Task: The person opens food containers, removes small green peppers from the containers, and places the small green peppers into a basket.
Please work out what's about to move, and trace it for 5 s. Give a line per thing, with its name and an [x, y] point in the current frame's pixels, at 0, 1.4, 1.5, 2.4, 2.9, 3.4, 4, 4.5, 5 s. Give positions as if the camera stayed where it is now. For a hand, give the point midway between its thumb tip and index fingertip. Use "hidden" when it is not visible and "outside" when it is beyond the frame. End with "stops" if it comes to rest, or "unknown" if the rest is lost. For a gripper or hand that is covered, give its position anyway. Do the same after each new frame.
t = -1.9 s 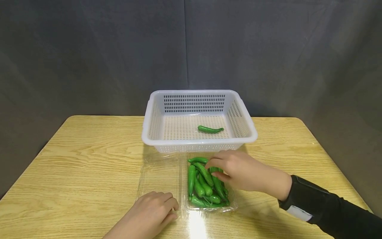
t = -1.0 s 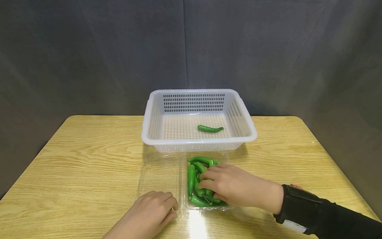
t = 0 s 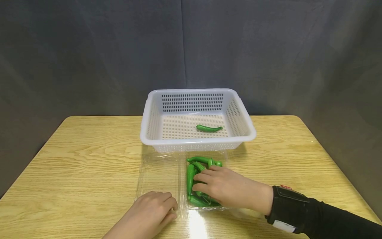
bunch of small green peppers: [200, 191] [200, 183] [200, 182] [202, 179] [202, 165] [210, 154] [223, 138] [228, 133] [232, 132]
right hand: [201, 185] [201, 178] [202, 178] [204, 176] [207, 165] [215, 155] [226, 139] [231, 134] [233, 133]

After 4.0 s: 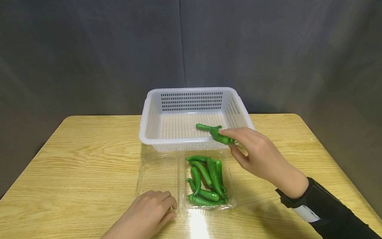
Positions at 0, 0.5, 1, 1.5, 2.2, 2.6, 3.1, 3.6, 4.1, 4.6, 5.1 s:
bunch of small green peppers: [221, 137] [227, 132] [231, 131] [234, 128] [233, 129] [230, 130] [228, 131] [226, 133] [217, 135] [207, 136] [207, 136]
right hand: [225, 138] [230, 133] [232, 132] [235, 128] [233, 129] [230, 129] [228, 130] [227, 130] stops

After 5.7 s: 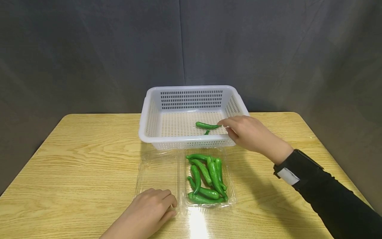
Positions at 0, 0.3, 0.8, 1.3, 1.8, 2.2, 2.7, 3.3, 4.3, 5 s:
right hand: [222, 127] [223, 126] [225, 128] [223, 135] [219, 143] [216, 149] [212, 151] [206, 155] [208, 169] [206, 171]

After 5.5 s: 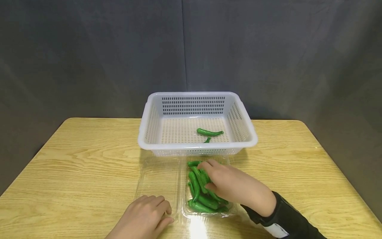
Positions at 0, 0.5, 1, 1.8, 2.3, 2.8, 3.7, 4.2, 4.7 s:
bunch of small green peppers: [207, 178] [207, 176] [205, 164] [212, 141] [219, 132] [220, 129] [221, 134] [222, 136] [211, 139]
right hand: [202, 175] [202, 175] [204, 164] [211, 146] [220, 131] [224, 128] [224, 133] stops

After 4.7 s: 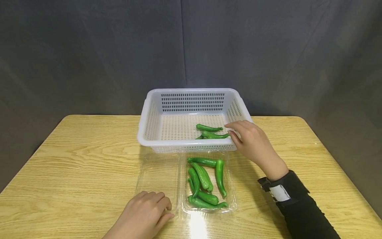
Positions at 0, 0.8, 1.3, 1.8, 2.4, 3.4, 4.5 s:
right hand: [226, 129] [227, 128] [222, 132] [217, 140] [214, 151] [215, 169] [217, 170]

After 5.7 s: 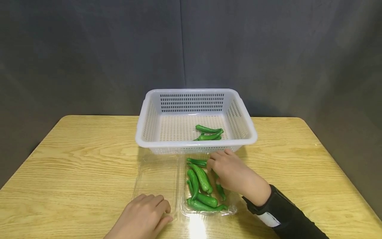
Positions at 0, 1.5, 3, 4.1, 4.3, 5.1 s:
long green pepper: [217, 181] [220, 180] [216, 164] [217, 141] [218, 140] [224, 133]
right hand: [215, 174] [214, 177] [219, 161] [219, 140] [220, 138] [227, 131]

